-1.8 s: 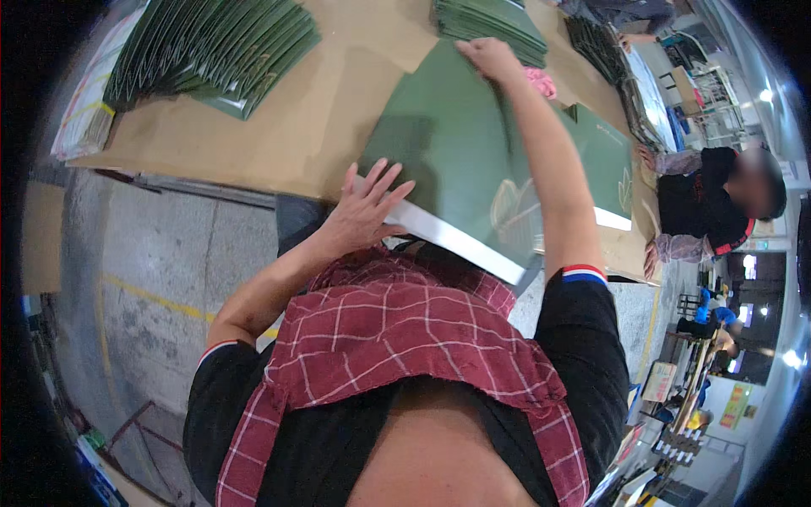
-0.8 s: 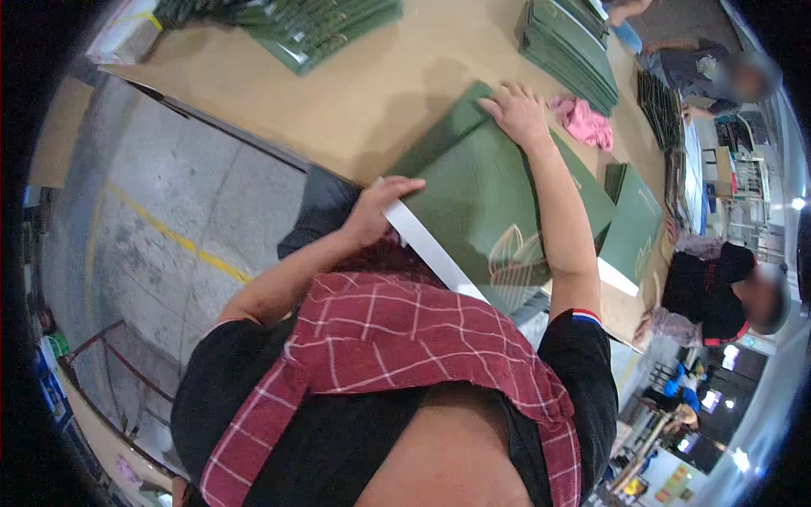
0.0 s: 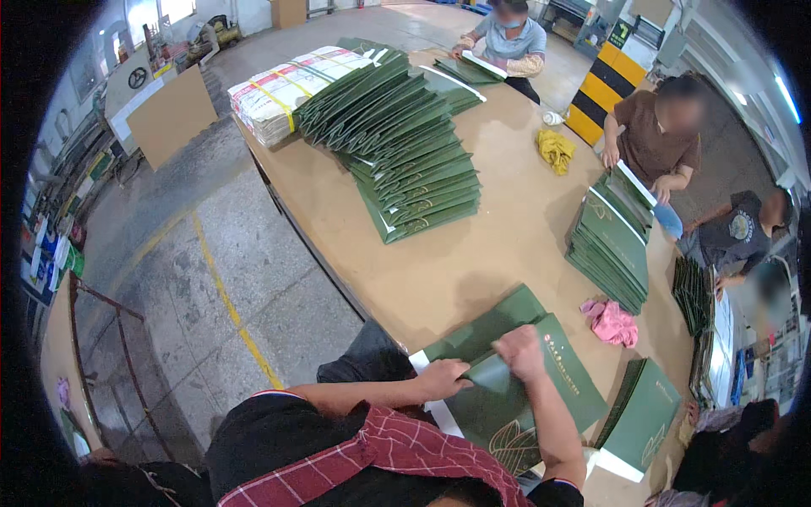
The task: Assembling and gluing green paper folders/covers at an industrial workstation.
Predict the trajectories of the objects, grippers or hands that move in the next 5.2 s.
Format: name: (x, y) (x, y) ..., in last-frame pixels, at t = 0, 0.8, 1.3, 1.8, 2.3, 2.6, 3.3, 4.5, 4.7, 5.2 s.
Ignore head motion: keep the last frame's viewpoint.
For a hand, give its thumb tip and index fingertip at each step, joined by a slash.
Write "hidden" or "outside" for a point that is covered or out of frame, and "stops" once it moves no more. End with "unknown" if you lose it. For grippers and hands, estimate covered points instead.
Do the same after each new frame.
green paper bag with gold leaf print: (513, 393) (494, 393) (487, 384) (479, 369) (485, 379) (488, 380) (487, 377) (493, 363) (498, 365) (509, 364)
left hand: (469, 386)/(467, 372) (486, 416)/(504, 394) (455, 390)/(476, 368) (461, 376)/(478, 354) (464, 378)/(482, 357) (466, 381)/(483, 358) (398, 372)/(425, 376) (438, 360)/(442, 321) (448, 365)/(475, 346) (491, 419)/(517, 400)
right hand: (494, 343)/(506, 349) (520, 303)/(536, 291) (551, 385)/(574, 384) (562, 337)/(560, 346) (518, 415)/(546, 405) (509, 432)/(518, 415) (469, 463)/(483, 440) (499, 419)/(508, 426) (503, 411)/(512, 424) (520, 400)/(537, 389)

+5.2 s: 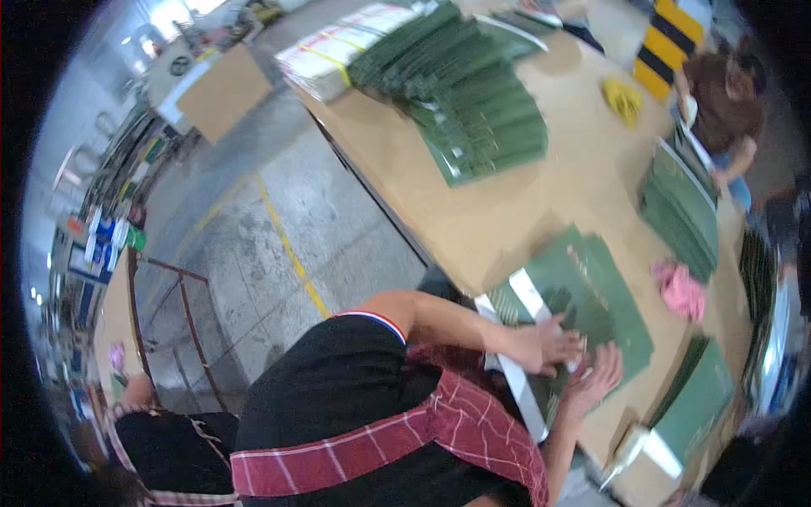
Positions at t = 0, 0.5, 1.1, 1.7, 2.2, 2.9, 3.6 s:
green paper bag with gold leaf print: (573, 314) (577, 299) (577, 317) (592, 322) (596, 324) (600, 328) (596, 334)
left hand: (549, 376)/(578, 356) (517, 333)/(547, 324) (486, 299)/(488, 285) (491, 325)/(499, 319) (511, 323)/(526, 321) (543, 295)/(557, 288) (540, 303)/(560, 286)
right hand: (581, 356)/(600, 345) (572, 343)/(586, 330) (538, 368)/(542, 356) (522, 327)/(529, 309) (521, 329)/(531, 312) (511, 323)/(519, 316) (571, 398)/(587, 395)

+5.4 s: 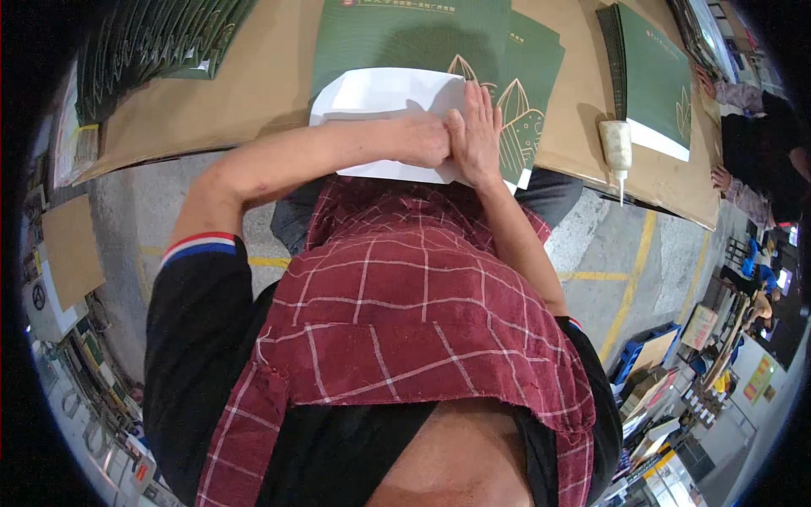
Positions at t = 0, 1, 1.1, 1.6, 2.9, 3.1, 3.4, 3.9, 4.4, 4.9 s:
green paper bag with gold leaf print: (408, 74) (413, 78) (413, 78) (412, 72) (414, 78) (413, 78) (411, 69) (419, 71) (414, 87) (436, 81)
left hand: (444, 157)/(440, 155) (333, 148)/(350, 122) (332, 148)/(350, 123) (335, 133)/(337, 120) (348, 111)/(345, 95) (406, 138)/(424, 110) (385, 108)/(405, 87) (340, 84)/(351, 72) (354, 161)/(379, 113) (363, 94)/(371, 64)
right hand: (450, 114)/(474, 84) (450, 175)/(440, 135) (448, 175)/(440, 136) (465, 163)/(464, 141) (458, 147)/(469, 141) (456, 141)/(462, 126) (471, 125)/(473, 101) (480, 121)/(492, 112) (452, 165)/(448, 124) (597, 144)/(630, 139)

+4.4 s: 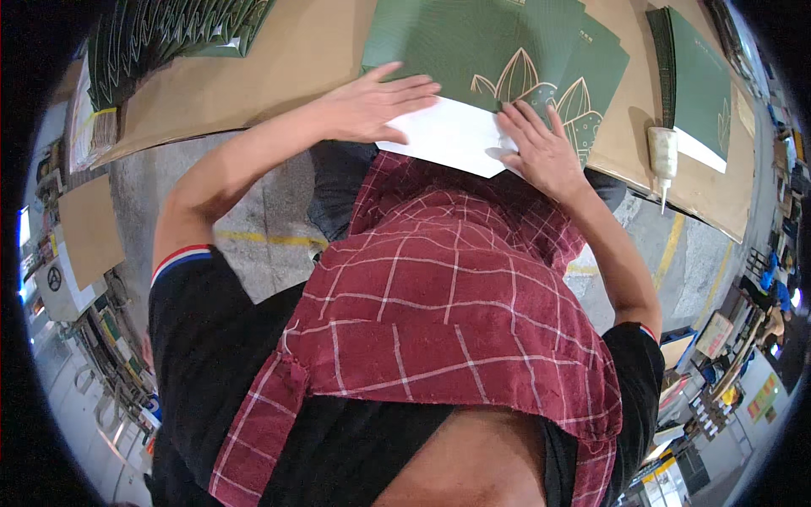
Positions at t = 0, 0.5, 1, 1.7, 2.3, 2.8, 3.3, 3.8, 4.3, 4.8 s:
green paper bag with gold leaf print: (469, 74) (492, 70) (511, 54) (508, 42) (505, 37) (508, 51) (508, 49) (508, 52) (510, 58) (508, 64)
white glue squeeze bottle: (663, 155) (665, 150) (703, 132) (533, 57) (529, 61) (539, 83) (518, 87) (529, 101) (546, 118) (573, 130)
left hand: (403, 145)/(432, 98) (415, 77)/(424, 47) (433, 71)/(440, 49) (437, 84)/(454, 48) (437, 84)/(451, 47) (432, 84)/(451, 45) (433, 83)/(451, 44) (432, 79)/(450, 40) (433, 80)/(449, 41) (426, 77)/(447, 41)
right hand: (503, 157)/(502, 115) (642, 149)/(673, 147) (697, 135)/(694, 116) (515, 70)/(543, 39) (510, 71)/(531, 44) (538, 89)/(547, 60) (507, 98)/(522, 66) (515, 112)/(533, 81) (527, 127)/(543, 99) (555, 133)/(572, 111)

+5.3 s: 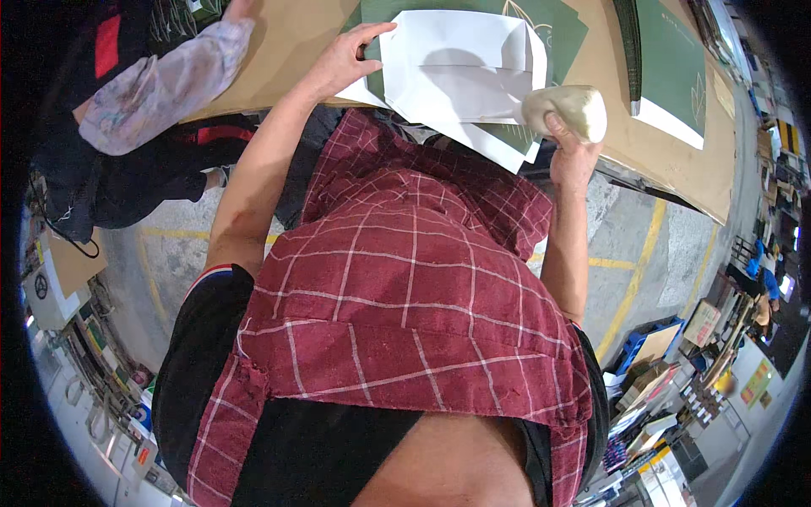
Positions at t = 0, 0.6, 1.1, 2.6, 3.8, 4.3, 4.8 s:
green paper bag with gold leaf print: (461, 46) (456, 48) (452, 42) (454, 33) (440, 35) (445, 39) (447, 35)
white glue squeeze bottle: (563, 113) (595, 129) (616, 130) (657, 108) (634, 133) (647, 119) (647, 119)
left hand: (377, 63)/(395, 26) (376, 64)/(394, 28) (372, 65)/(389, 29) (370, 67)/(389, 29) (351, 50)/(363, 28) (358, 49)/(383, 6) (359, 49)/outside
right hand: (548, 116)/(570, 96) (585, 127)/(608, 115) (599, 123)/(616, 116) (629, 104)/(643, 97) (628, 119)/(646, 120) (521, 75)/(518, 52) (521, 76)/(518, 55)

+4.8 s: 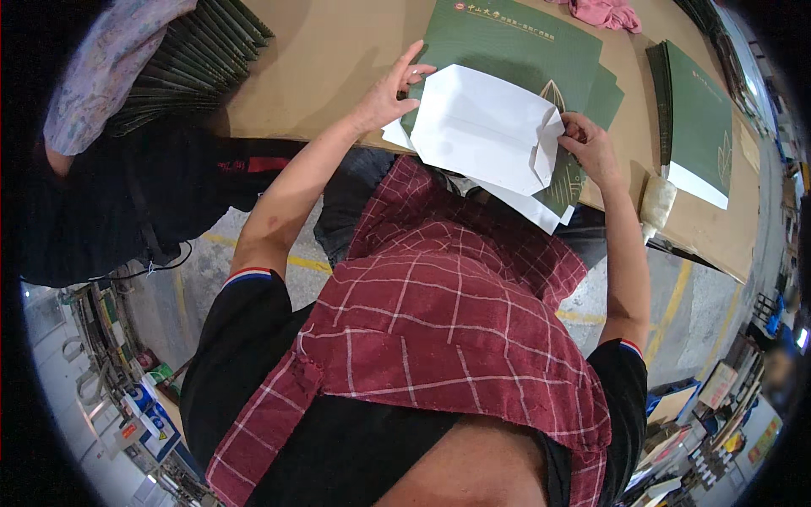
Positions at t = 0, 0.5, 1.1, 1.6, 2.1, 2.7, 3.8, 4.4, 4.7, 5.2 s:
pink cloth rag: (601, 13) (601, 13) (601, 13) (601, 13) (601, 13) (601, 13) (601, 13) (583, 15) outside hidden
left hand: (419, 101)/(421, 46) (448, 111)/(423, 51) (447, 115)/(427, 56) (465, 136)/(455, 73) unknown
right hand: (562, 141)/(561, 120) (562, 140)/(561, 119) (519, 75)/(503, 51) (460, 84)/(451, 76) (457, 81)/(451, 82) (461, 85)/(448, 80) (525, 31)/(516, 26) (577, 36)/(584, 26) outside outside

